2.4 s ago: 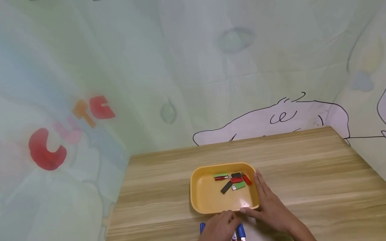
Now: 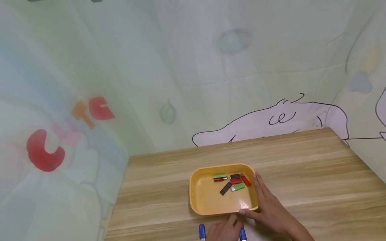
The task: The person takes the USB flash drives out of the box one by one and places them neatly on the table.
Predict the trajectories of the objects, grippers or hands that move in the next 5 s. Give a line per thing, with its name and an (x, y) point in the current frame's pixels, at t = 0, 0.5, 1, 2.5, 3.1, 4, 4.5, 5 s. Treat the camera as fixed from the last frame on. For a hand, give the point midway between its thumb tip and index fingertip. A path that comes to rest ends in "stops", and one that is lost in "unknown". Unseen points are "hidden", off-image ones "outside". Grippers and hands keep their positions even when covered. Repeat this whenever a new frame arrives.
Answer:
left hand: (240, 235) (240, 236) (235, 223) (218, 192) (217, 190) (219, 192) (217, 193) (216, 193)

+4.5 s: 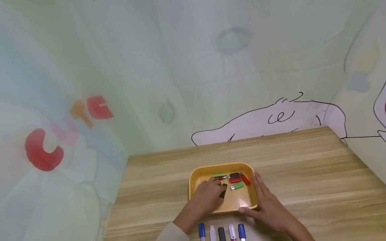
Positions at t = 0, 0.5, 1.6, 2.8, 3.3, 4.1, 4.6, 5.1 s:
dark gray capped USB drive: (224, 191) (224, 193) (224, 193) (227, 196) (231, 204) (242, 224) (248, 234) (251, 236)
left hand: (216, 192) (215, 192) (218, 191) (221, 193) (226, 202) (239, 221) (244, 231) (247, 236)

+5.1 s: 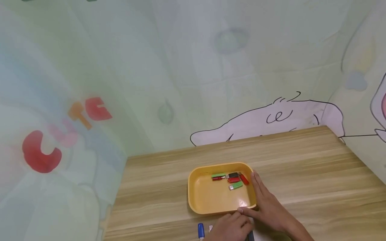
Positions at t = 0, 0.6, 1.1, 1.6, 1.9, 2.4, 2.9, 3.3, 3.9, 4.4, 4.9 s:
left hand: (246, 235) (247, 239) (247, 239) (247, 239) (248, 240) (247, 240) (246, 233) (242, 220) (227, 198) (219, 185) (214, 175)

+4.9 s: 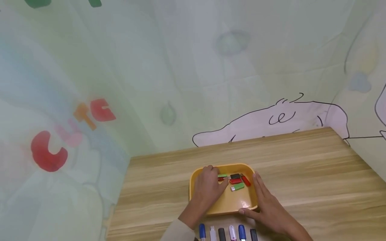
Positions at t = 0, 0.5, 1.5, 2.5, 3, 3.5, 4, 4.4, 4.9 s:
green capped USB drive: (222, 175) (222, 175) (222, 175) (225, 175) (225, 175) (225, 174) (224, 174) (220, 174) (212, 177)
left hand: (215, 176) (214, 175) (217, 178) (218, 178) (218, 177) (218, 177) (216, 175) (210, 173) (205, 177)

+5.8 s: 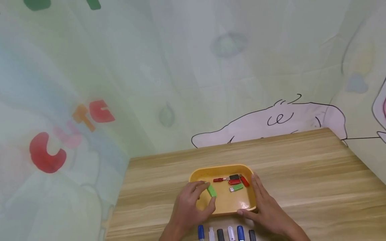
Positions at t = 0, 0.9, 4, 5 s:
green capped USB drive: (212, 191) (202, 210) hidden outside
left hand: (205, 191) (196, 211) unknown

